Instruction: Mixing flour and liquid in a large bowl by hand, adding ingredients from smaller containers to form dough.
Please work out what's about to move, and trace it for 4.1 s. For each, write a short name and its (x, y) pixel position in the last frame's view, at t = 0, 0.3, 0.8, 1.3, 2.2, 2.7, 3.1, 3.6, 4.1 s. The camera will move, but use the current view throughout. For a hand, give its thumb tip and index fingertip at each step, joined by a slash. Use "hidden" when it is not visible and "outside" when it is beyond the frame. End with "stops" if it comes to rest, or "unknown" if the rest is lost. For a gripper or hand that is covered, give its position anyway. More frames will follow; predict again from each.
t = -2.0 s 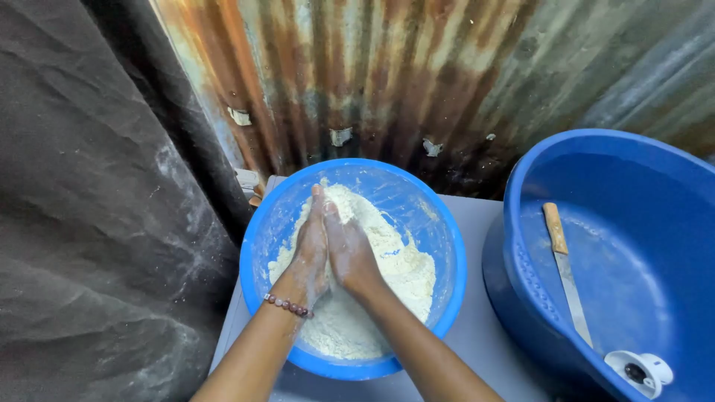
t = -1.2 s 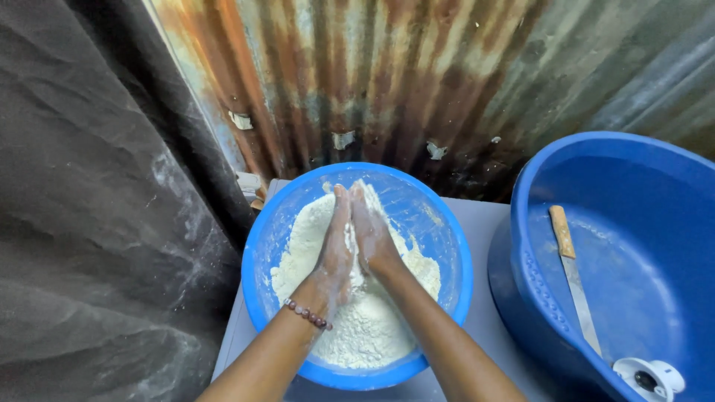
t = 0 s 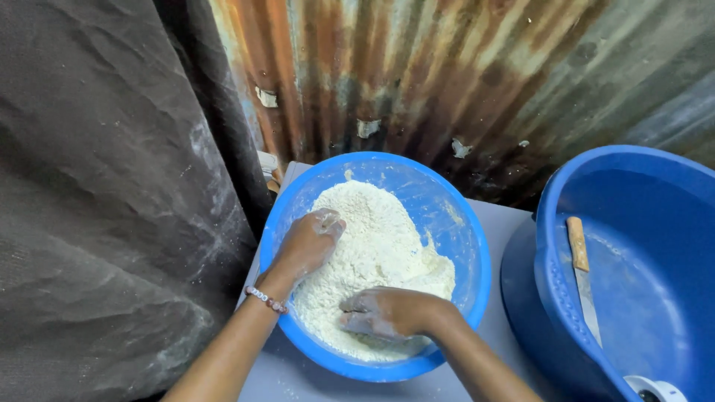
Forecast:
white flour: (369, 266) (371, 266) (377, 266) (372, 266) (375, 266) (371, 259) (370, 266) (366, 246) (366, 246)
left hand: (344, 220)/(338, 212) (337, 209)/(335, 204) (341, 212)/(343, 208) (340, 209)/(340, 204) (349, 243)/(355, 247) (383, 264)/(385, 258) (370, 260)/(379, 246) (369, 275)/(392, 226) (406, 261)/(405, 195)
right hand: (340, 317)/(339, 311) (334, 271)/(335, 262) (353, 309)/(341, 282) (373, 253)/(384, 232) (407, 252)/(403, 241) (386, 254)/(387, 254) (399, 275)/(388, 260) (402, 271)/(405, 269) (400, 256)/(405, 229)

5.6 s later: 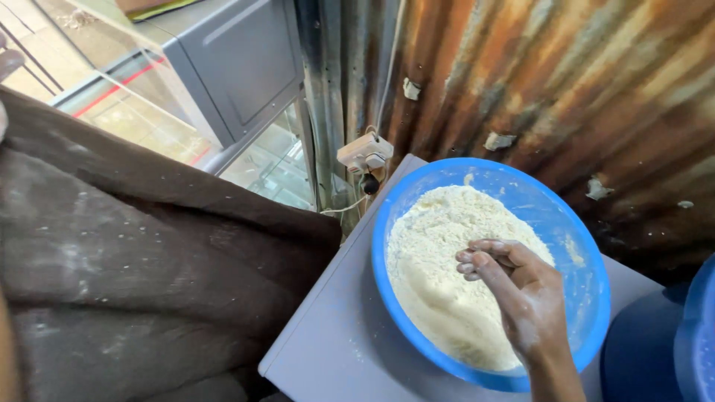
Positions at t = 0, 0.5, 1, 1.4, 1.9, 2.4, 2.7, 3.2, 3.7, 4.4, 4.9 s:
red plastic bowl: hidden hidden hidden (116, 27) (116, 27) (135, 33) (134, 35) (95, 32) (32, 71) (133, 177) (319, 213)
microwave door: (123, 61) (123, 61) (123, 61) (123, 61) outside outside outside outside outside (15, 48) (91, 50)
dark brown curtain: hidden hidden outside outside outside outside outside outside outside outside (79, 167)
right hand: (478, 257)/(472, 250) (204, 174)/(237, 168) (213, 134)/(247, 127) (217, 140)/(237, 150) (105, 91)/(131, 110) (152, 42)/(174, 60) (159, 54)/(157, 65) (126, 68)/(148, 68) (99, 113)/(98, 118) (213, 219)/(204, 224) (377, 269)/(360, 269)

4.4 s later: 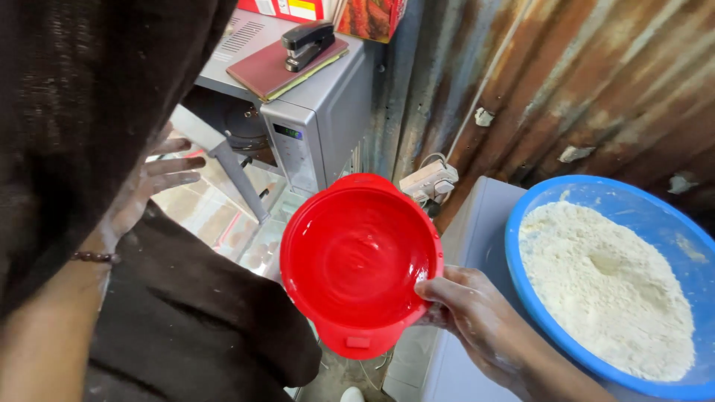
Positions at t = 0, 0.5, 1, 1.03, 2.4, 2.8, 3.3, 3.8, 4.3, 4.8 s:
red plastic bowl: (361, 262) (545, 267) outside outside outside outside outside outside outside outside
microwave door: (218, 156) (281, 145) hidden hidden hidden hidden hidden hidden hidden hidden
dark brown curtain: (145, 268) (262, 255) (552, 203) stops
left hand: (149, 168)/(173, 130) (236, 150)/(238, 129) (434, 182)/(428, 179) (448, 184)/(442, 180) (584, 211)/(563, 200) (702, 240)/(703, 231) (662, 255)/(678, 248) (673, 260)/(690, 247) (672, 261)/(685, 249) (671, 266)/(683, 254)
right hand: (414, 286)/(397, 291) (591, 308)/(564, 308) outside outside outside outside outside outside outside outside

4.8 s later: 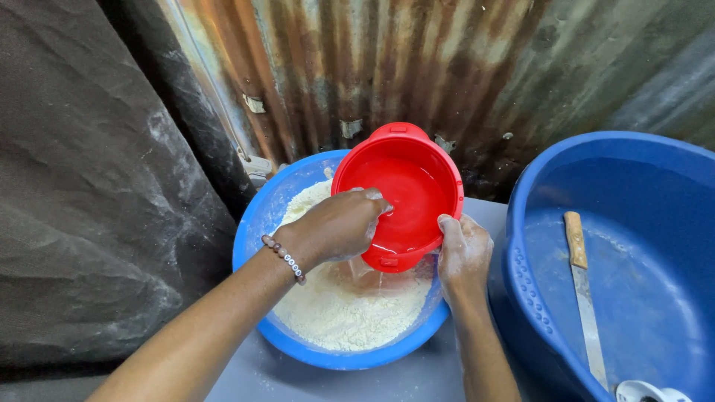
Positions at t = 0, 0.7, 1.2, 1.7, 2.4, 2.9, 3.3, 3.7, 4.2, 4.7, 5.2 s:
red plastic bowl: (399, 198) (398, 196) (397, 195) (396, 196) (396, 194) (395, 198) (408, 227) (426, 320) outside outside (460, 392)
left hand: (365, 237)/(384, 222) (368, 239)/(382, 223) (375, 240)/(383, 222) (374, 241)/(383, 222) (374, 240)/(383, 219) (378, 224)/(387, 213) (380, 216)/(396, 193) (390, 242)/(409, 212) (376, 258)/(398, 241) (385, 269)/(399, 252) (409, 279)/(421, 261)
right hand: (432, 213)/(424, 238) (430, 213)/(424, 238) (430, 214)/(423, 239) (428, 212)/(420, 236) (431, 211)/(421, 236) (429, 212)/(428, 238) (443, 253)/(438, 281) (470, 379)/outside outside outside outside

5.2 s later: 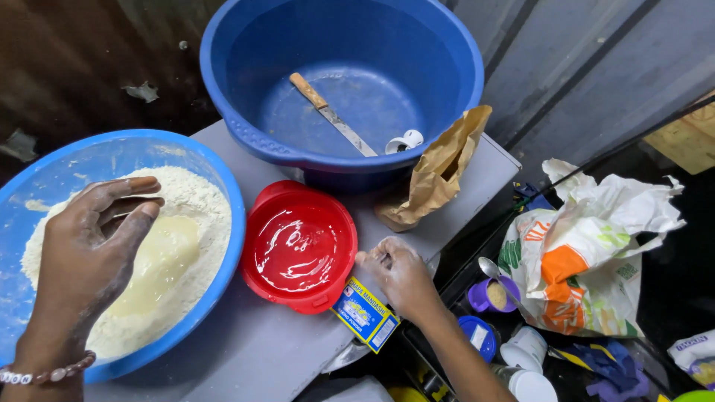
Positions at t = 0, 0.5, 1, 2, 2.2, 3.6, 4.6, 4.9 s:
blue and yellow box: (365, 315) (364, 307) (471, 211) (479, 149) (479, 149) (479, 149) (479, 149) hidden
purple plastic cup: (495, 295) (495, 295) (495, 295) (495, 295) (495, 295) (494, 292) (388, 258) (280, 240)
metal spoon: (500, 281) (500, 281) (500, 281) (500, 281) (497, 276) (499, 301) (406, 327) (348, 319)
left hand: (152, 206)/(154, 187) (193, 181)/(196, 162) (179, 190)/(182, 170) (173, 186)/(176, 164) unknown
right hand: (357, 262)/(373, 267) (360, 336)/(376, 289) (456, 218)/(497, 190) (473, 274)/(476, 270) (503, 303)/(511, 299) (499, 315)/(505, 311) (400, 294)/(394, 290) (300, 292)/(307, 267)

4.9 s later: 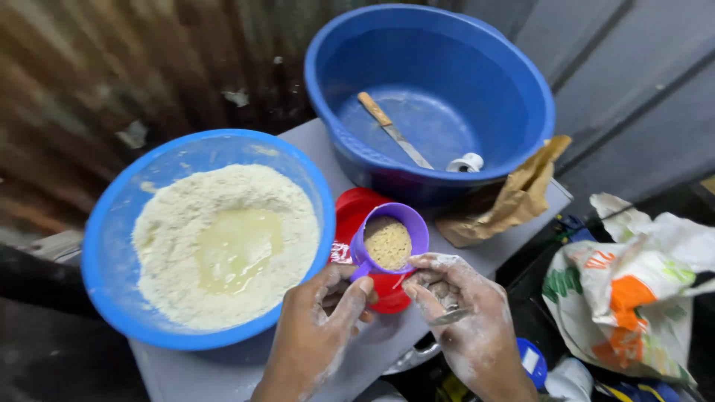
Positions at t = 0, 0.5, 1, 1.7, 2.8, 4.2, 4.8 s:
purple plastic cup: (390, 239) (143, 210) (140, 206) (148, 205) (139, 211) (149, 203) (140, 203)
metal spoon: (449, 317) (333, 206) (256, 185) (192, 202) (182, 194) (212, 205) (213, 199)
left hand: (367, 283)/(369, 286) (155, 251)/(166, 258) (148, 251)/(157, 260) (157, 250)/(158, 259) (157, 250)/(155, 258) (172, 255)/(166, 253) (167, 254)/(165, 257)
right hand: (409, 287)/(413, 265) (348, 234)/(344, 220) (285, 197)/(264, 186) (232, 200)/(220, 201) (207, 199)/(202, 202) (238, 206)/(233, 215) (249, 199)/(241, 205)

